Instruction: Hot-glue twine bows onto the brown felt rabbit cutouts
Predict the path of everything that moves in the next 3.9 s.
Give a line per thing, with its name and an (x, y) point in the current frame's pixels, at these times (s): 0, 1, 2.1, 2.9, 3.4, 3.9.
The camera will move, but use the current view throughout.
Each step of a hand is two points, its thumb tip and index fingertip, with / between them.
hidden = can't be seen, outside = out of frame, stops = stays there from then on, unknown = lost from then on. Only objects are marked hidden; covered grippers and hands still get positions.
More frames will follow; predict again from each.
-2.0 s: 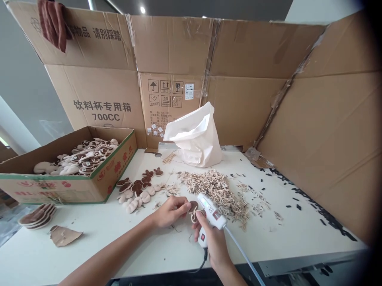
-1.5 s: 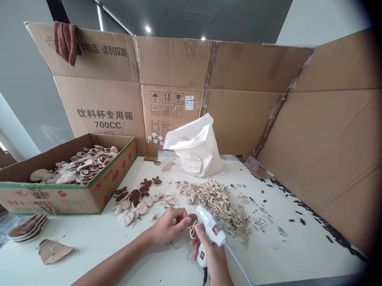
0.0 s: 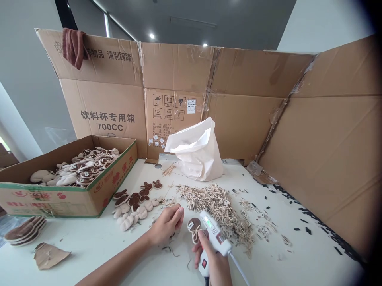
brown felt rabbit with bow and tag: (194, 227) (193, 227) (192, 229) (190, 235) (191, 233) (186, 241)
left hand: (184, 207)/(180, 223) (192, 220)/(187, 233) (191, 225)/(185, 234) (194, 245)/(191, 252) (194, 242)/(193, 249) (194, 264)/(196, 255)

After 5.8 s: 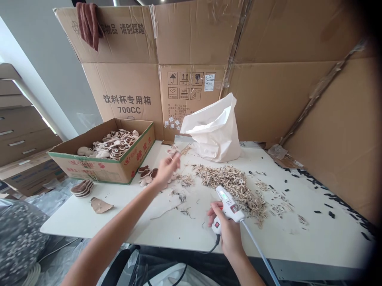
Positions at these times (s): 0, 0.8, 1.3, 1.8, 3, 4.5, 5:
brown felt rabbit cutout: (163, 168) (163, 168) (165, 170) (167, 163) (198, 185) (209, 203) (204, 205)
left hand: (179, 152)/(178, 163) (158, 161)/(158, 162) (164, 174)/(169, 169) (171, 164)/(163, 169) (197, 187)/(197, 192) (173, 181)/(169, 185) (174, 191)/(173, 195)

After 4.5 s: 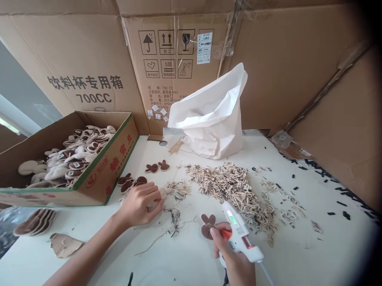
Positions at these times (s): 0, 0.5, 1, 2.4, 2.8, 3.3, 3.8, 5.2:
white hot glue gun: (241, 234) (228, 232) (238, 233) (239, 234) (238, 233) (237, 232) stops
left hand: (161, 197)/(155, 203) (164, 209)/(163, 214) (167, 200)/(169, 201) (208, 229)/(210, 226) (207, 228)/(210, 226) (208, 229)/(210, 227) (206, 225)/(208, 224) (205, 225)/(206, 226)

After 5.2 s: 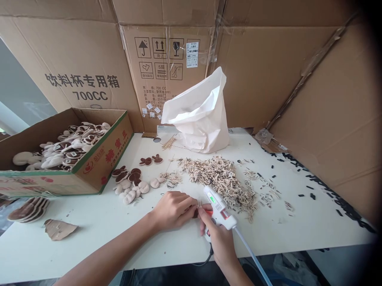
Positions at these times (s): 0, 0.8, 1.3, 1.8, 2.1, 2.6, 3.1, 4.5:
left hand: (194, 207)/(195, 207) (196, 210)/(198, 206) (196, 209)/(198, 208) (196, 208)/(198, 206) (195, 207)/(196, 206) (194, 208)/(186, 213) (195, 206)/(187, 212) (169, 174)/(166, 188)

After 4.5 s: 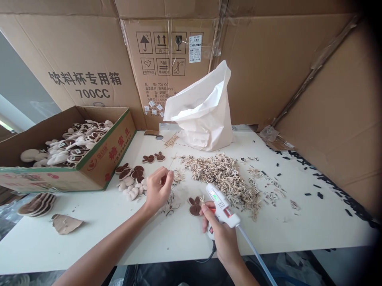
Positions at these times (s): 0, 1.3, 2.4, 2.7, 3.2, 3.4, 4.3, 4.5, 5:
left hand: (172, 171)/(169, 185) (194, 198)/(196, 200) (198, 206)/(198, 203) (198, 207)/(203, 204) (198, 207)/(203, 204) (199, 206)/(201, 205) stops

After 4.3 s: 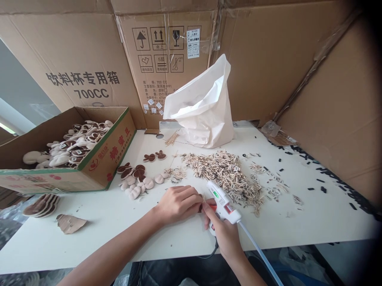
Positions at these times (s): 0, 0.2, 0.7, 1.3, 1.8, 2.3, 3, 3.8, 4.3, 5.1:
left hand: (200, 203)/(202, 202) (200, 203)/(201, 202) (199, 202)/(200, 202) (199, 201)/(201, 198) (199, 201)/(202, 199) (199, 204)/(203, 202) (195, 199)/(197, 202) (198, 198)/(197, 201) (182, 184)/(185, 188) (197, 199)/(201, 197)

